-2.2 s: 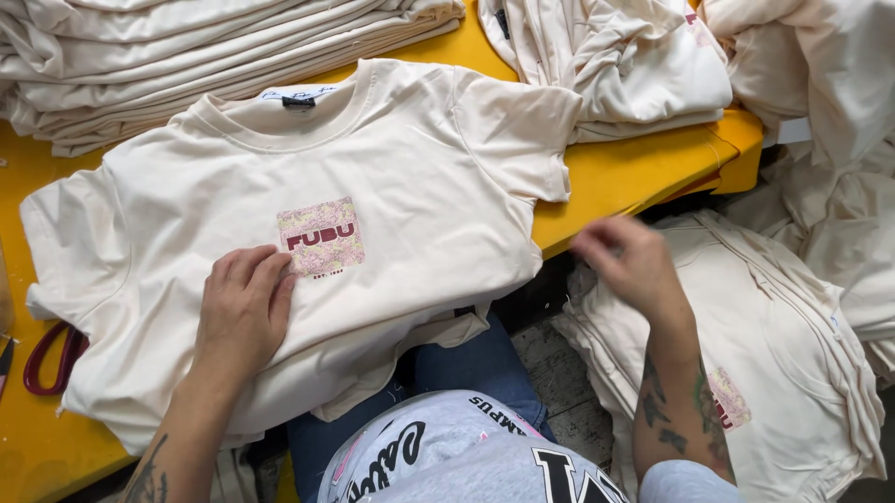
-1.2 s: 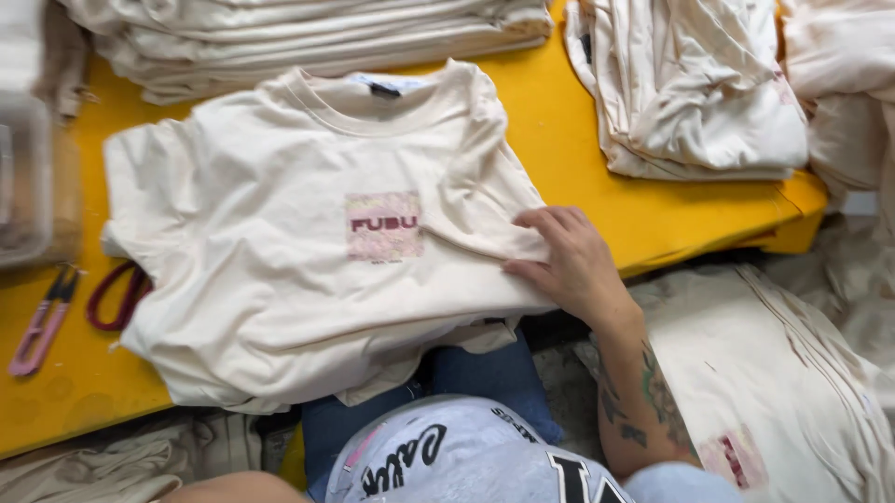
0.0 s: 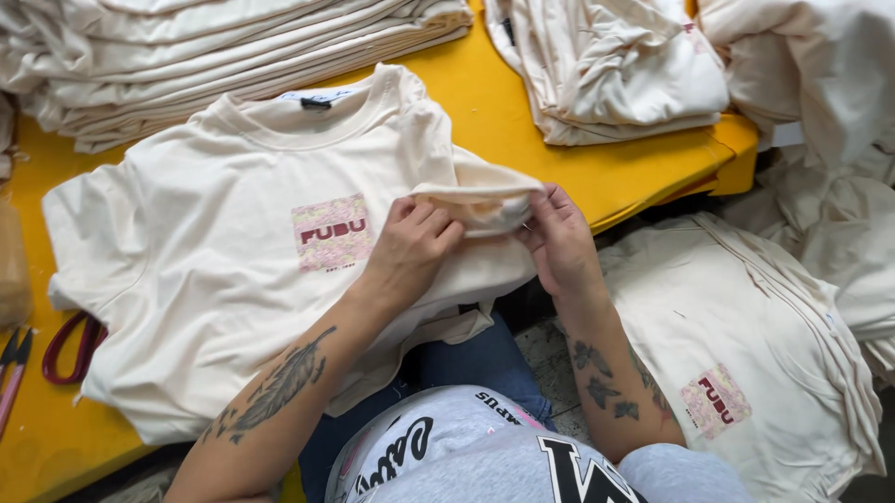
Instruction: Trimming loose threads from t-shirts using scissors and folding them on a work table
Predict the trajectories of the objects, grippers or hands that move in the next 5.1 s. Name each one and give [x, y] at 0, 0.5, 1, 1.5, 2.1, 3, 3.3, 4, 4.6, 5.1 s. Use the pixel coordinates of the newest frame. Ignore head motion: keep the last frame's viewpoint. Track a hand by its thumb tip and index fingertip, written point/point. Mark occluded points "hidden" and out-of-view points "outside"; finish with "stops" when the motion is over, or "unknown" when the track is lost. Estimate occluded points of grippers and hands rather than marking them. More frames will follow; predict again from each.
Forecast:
cream FUBU t-shirt: [301, 251] [291, 253] [301, 261] [304, 254] [298, 254] [288, 250] stops
red-handled scissors: [74, 347] [74, 347] [81, 343] [88, 339] outside [361, 249] [365, 253] [370, 262] [376, 259] [378, 256]
left hand: [456, 236]/[452, 234] [404, 198]/[406, 185] [112, 298]/[112, 276] [131, 339]/[87, 344] [49, 469]/[34, 453] [325, 266]/[334, 236] [330, 266]/[341, 225] [340, 291]/[348, 246] [348, 291]/[355, 251] [349, 288]/[359, 256]
right hand: [533, 194]/[528, 199] [517, 187]/[500, 184] [461, 221]/[447, 188] [455, 219]/[453, 209] [445, 228]/[440, 212] [448, 226]/[445, 220] [453, 223]/[449, 218] [457, 222]/[452, 215] [443, 229]/[454, 209] [438, 230]/[452, 209]

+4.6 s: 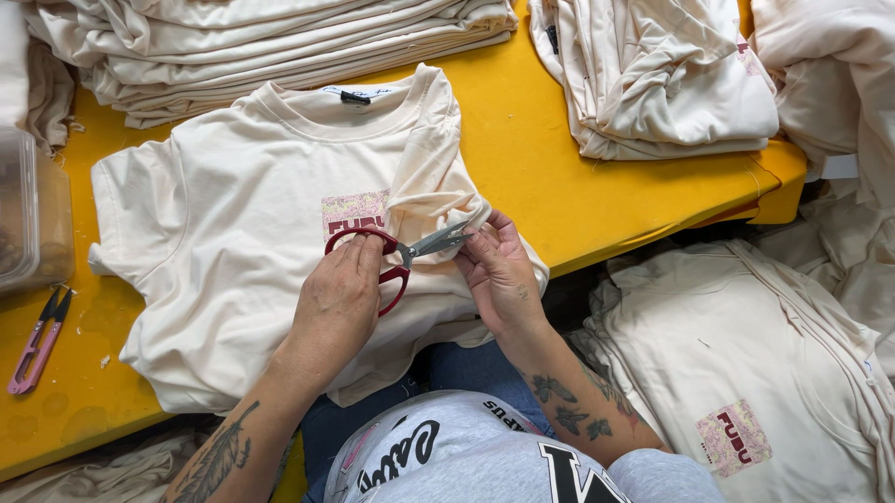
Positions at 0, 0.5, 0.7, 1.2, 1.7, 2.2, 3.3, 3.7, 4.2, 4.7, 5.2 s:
cream FUBU t-shirt: [310, 235] [314, 233] [314, 230] [315, 230] [314, 229] [316, 230] [263, 240] [295, 243] [366, 221] [384, 260] [391, 248]
red-handled scissors: [400, 253] [402, 250] [396, 252] [402, 247] [407, 246] [406, 246] [14, 384] stops
left hand: [369, 282]/[379, 243] [370, 279]/[383, 249] [365, 283]/[379, 242] [371, 278]/[383, 238] [376, 275]/[387, 236] [374, 271]/[386, 239] [172, 268]/[167, 257] [292, 268]/[299, 264] [314, 252]/[294, 219] [270, 264]/[265, 255] [290, 275]/[277, 266]

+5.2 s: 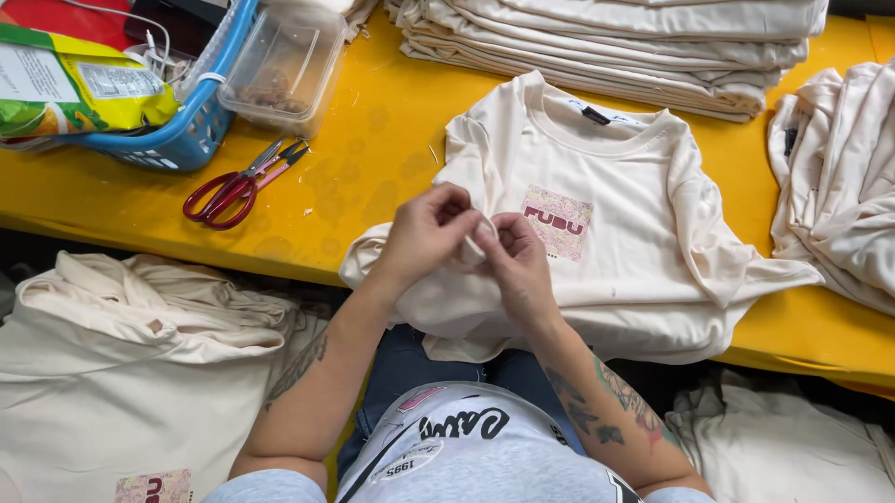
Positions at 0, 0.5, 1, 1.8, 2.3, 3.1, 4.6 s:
red-handled scissors: [234, 189] [234, 189] [234, 189] [336, 214] [384, 224] [382, 226] [365, 229]
left hand: [479, 216]/[473, 204] [412, 200]/[404, 174] [385, 227]/[388, 205] [316, 247]/[324, 205] [355, 247]/[370, 215] [351, 250]/[365, 216] [335, 247]/[346, 217]
right hand: [482, 232]/[490, 226] [544, 197]/[522, 200] [484, 195]/[481, 191] [453, 208]/[470, 192] [449, 217]/[463, 201] [446, 219]/[460, 202] [447, 215]/[446, 199]

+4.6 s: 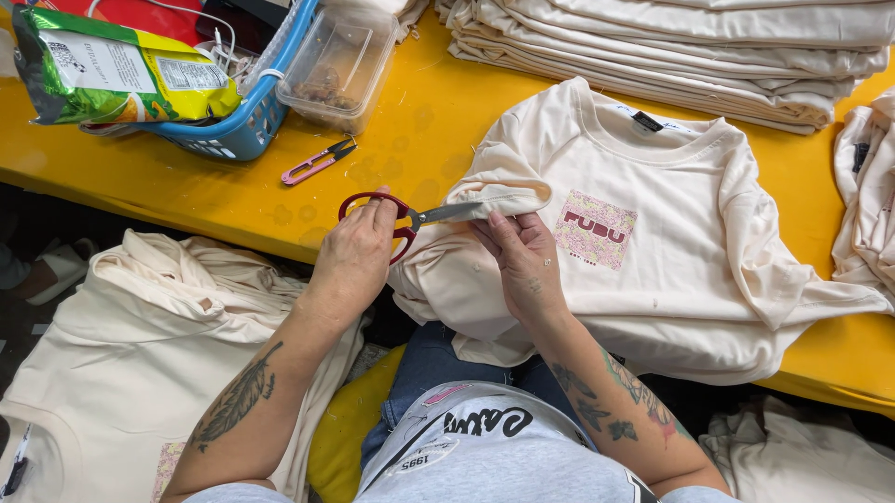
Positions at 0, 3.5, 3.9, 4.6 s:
cream FUBU t-shirt: [601, 240] hidden [639, 194] [589, 251]
red-handled scissors: [410, 219] hidden [367, 137] [367, 137]

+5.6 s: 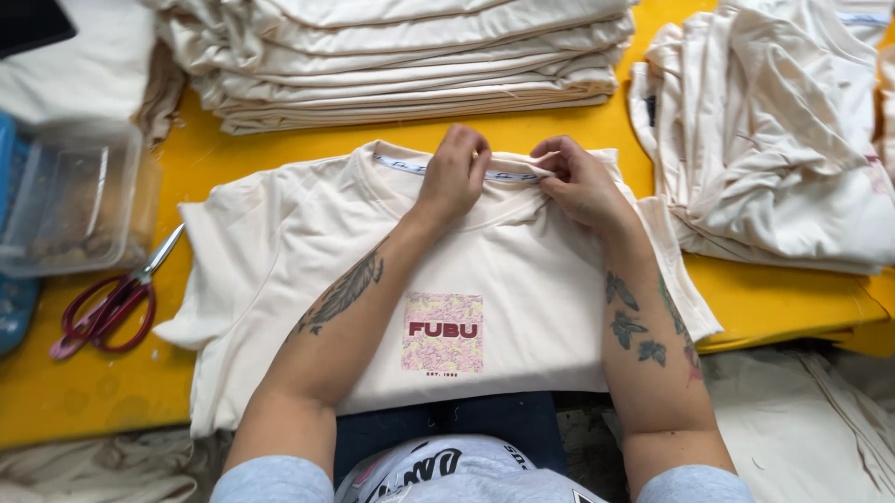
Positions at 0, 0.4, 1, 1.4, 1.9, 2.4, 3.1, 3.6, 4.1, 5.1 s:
pink thread snips: [84, 333] [84, 333] [54, 356] [35, 370] [454, 201] [489, 169] [489, 154] [483, 167] [488, 172] [494, 175]
left hand: [489, 151]/[486, 151] [297, 219]/[297, 221] [123, 324]/[117, 300] [58, 376]/[45, 368] [450, 216]/[455, 187] [483, 178]/[477, 174] [481, 169]/[478, 155] [492, 177]/[488, 162] [499, 176]/[493, 162] [487, 183]/[497, 158]
right hand: [539, 187]/[531, 156] [498, 160]/[503, 155] [510, 153]/[513, 152] [516, 162]/[508, 158] [504, 169]/[507, 165] [506, 159]/[508, 166] [508, 165]/[511, 149] [517, 171]/[500, 167] [505, 179]/[500, 169] [505, 176]/[500, 168]

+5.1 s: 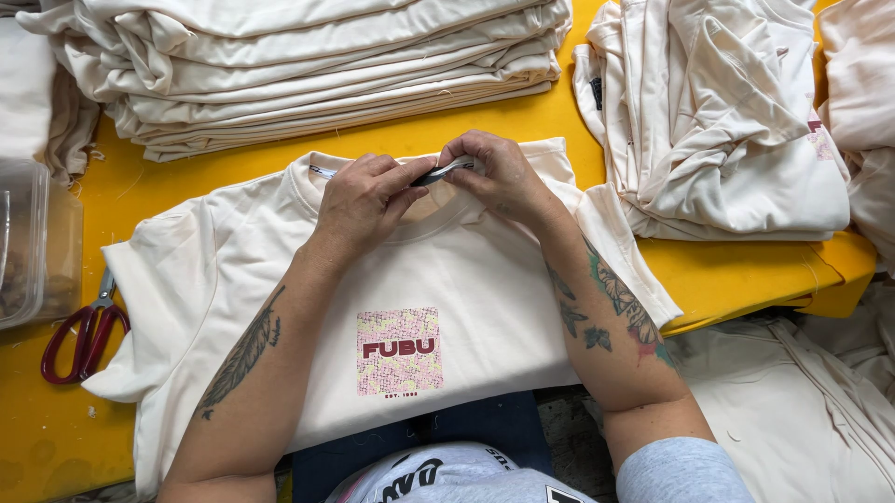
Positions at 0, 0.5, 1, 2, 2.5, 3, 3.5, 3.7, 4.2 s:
pink thread snips: [429, 176] [430, 177] [430, 177] [429, 179] [428, 179] [424, 180] [417, 179] [425, 171] [408, 171]
left hand: [426, 184]/[433, 157] [425, 184]/[434, 159] [425, 182]/[435, 164] [422, 182]/[431, 165] [421, 184]/[431, 166] [420, 184]/[430, 163] [441, 185]/[434, 164] [429, 181]/[429, 168] [427, 157]/[425, 163]
right hand: [446, 174]/[441, 167] [443, 177]/[441, 167] [443, 177]/[440, 170] [444, 177]/[441, 169] [442, 176]/[440, 168] [442, 176]/[440, 169] [461, 180]/[442, 143] [470, 179]/[462, 130] [461, 177]/[454, 126]

